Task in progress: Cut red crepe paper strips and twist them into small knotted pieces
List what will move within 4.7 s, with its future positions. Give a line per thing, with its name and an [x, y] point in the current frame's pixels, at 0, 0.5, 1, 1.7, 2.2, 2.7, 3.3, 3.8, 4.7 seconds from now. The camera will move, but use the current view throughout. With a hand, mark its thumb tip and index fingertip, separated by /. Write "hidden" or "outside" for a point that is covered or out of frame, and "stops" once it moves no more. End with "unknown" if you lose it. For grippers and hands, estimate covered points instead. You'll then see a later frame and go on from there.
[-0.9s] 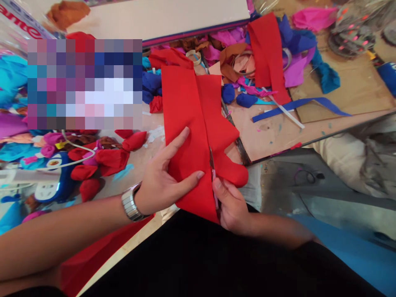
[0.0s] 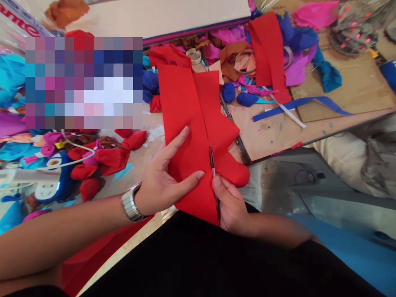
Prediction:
red crepe paper sheet: [197, 139] [197, 140] [202, 138] [206, 145] [205, 145] [204, 145] [204, 145] [204, 145] [199, 144]
left hand: [205, 176]/[192, 128] [204, 176]/[190, 126] [198, 166]/[194, 131] [202, 163]/[198, 131] stops
right hand: [213, 176]/[197, 173] [214, 181]/[203, 177] [217, 170]/[204, 168] [216, 176]/[207, 173] [218, 175]/[205, 172] [219, 177]/[207, 173] [218, 176]/[205, 172] [218, 176]/[205, 172] [219, 175]/[208, 170]

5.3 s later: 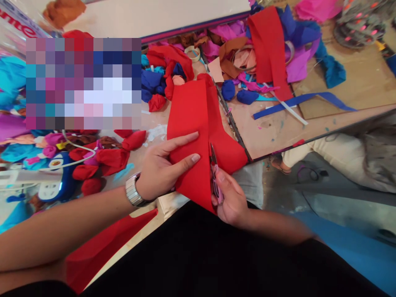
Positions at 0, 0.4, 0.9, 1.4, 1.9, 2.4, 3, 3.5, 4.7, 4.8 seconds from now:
pink-handled scissors: [215, 170] [213, 168] [214, 168] [214, 168] [214, 168] [216, 166] [215, 162] [215, 162] [211, 173] [210, 173]
left hand: [201, 158]/[197, 135] [201, 161]/[193, 125] [201, 167]/[194, 124] [200, 168]/[192, 123] [200, 169]/[193, 123] [203, 172]/[194, 124] [203, 176]/[194, 126] [205, 178]/[192, 127] [186, 138]/[187, 116] [183, 132]/[191, 123]
right hand: [217, 172]/[205, 179] [215, 172]/[203, 171] [215, 174]/[201, 172] [215, 172]/[200, 172] [215, 173]/[201, 171] [218, 169]/[204, 170] [217, 166]/[203, 167] [216, 166]/[202, 167] [212, 178]/[204, 183] [211, 179]/[205, 185]

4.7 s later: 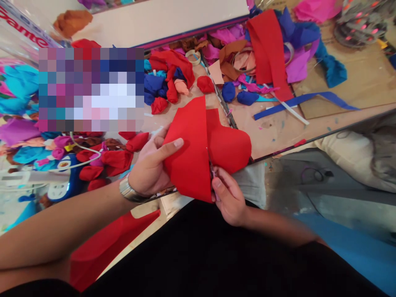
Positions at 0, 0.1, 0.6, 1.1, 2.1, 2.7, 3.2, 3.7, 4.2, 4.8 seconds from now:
red crepe paper sheet: [199, 148] [198, 149] [194, 132] [195, 133] [190, 132] [189, 133] [190, 137] stops
left hand: [187, 139]/[188, 118] [184, 134]/[192, 124] [182, 133]/[188, 128] [180, 134]/[187, 129] [176, 133]/[178, 113] [177, 134]/[181, 115] [179, 137]/[184, 126] [180, 140]/[185, 129] stops
right hand: [213, 178]/[205, 183] [212, 179]/[206, 185] [208, 181]/[205, 188] [211, 185]/[204, 193] [206, 182]/[197, 186] [206, 182]/[199, 187] [210, 180]/[198, 181] [209, 178]/[199, 181] [210, 179]/[199, 184] [210, 181]/[198, 184]

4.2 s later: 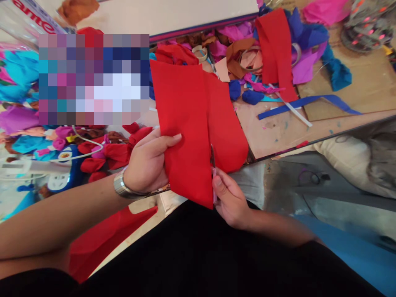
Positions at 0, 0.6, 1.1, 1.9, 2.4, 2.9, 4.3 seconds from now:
red crepe paper sheet: [196, 132] [196, 134] [200, 133] [202, 134] [203, 137] [204, 137] [204, 144]
left hand: [185, 136]/[191, 124] [184, 137]/[191, 125] [188, 142]/[193, 123] [192, 145]/[197, 133] [194, 149]/[198, 134] [190, 137]/[198, 127] [196, 133]/[201, 130]
right hand: [213, 176]/[201, 180] [214, 177]/[201, 181] [215, 172]/[199, 175] [220, 172]/[203, 173] stops

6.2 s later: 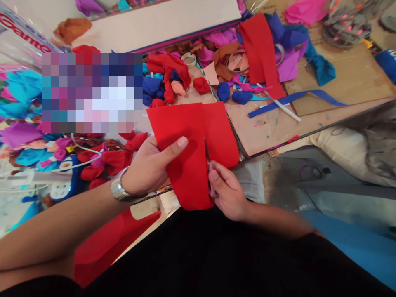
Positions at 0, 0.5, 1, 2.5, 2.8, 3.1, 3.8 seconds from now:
pink-handled scissors: [210, 165] [209, 163] [210, 160] [210, 154] stops
left hand: [188, 136]/[192, 132] [195, 144]/[192, 133] [193, 142]/[190, 134] [195, 151]/[194, 141] stops
right hand: [209, 169]/[200, 175] [210, 167]/[201, 176] [210, 165]/[198, 169] [212, 158]/[200, 164] stops

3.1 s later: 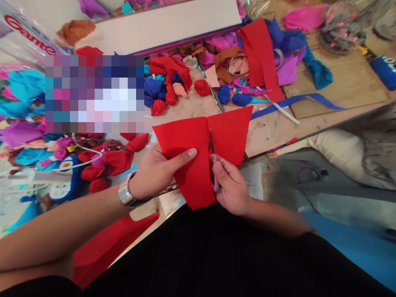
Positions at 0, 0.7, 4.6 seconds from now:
red crepe paper sheet: [202, 152] [202, 152] [186, 124]
pink-handled scissors: [213, 156] [214, 155] [176, 32]
left hand: [196, 151]/[196, 141] [198, 150]/[196, 141] [171, 122]/[169, 121]
right hand: [215, 162]/[201, 166] [214, 160]/[201, 164] [178, 18]/[173, 33]

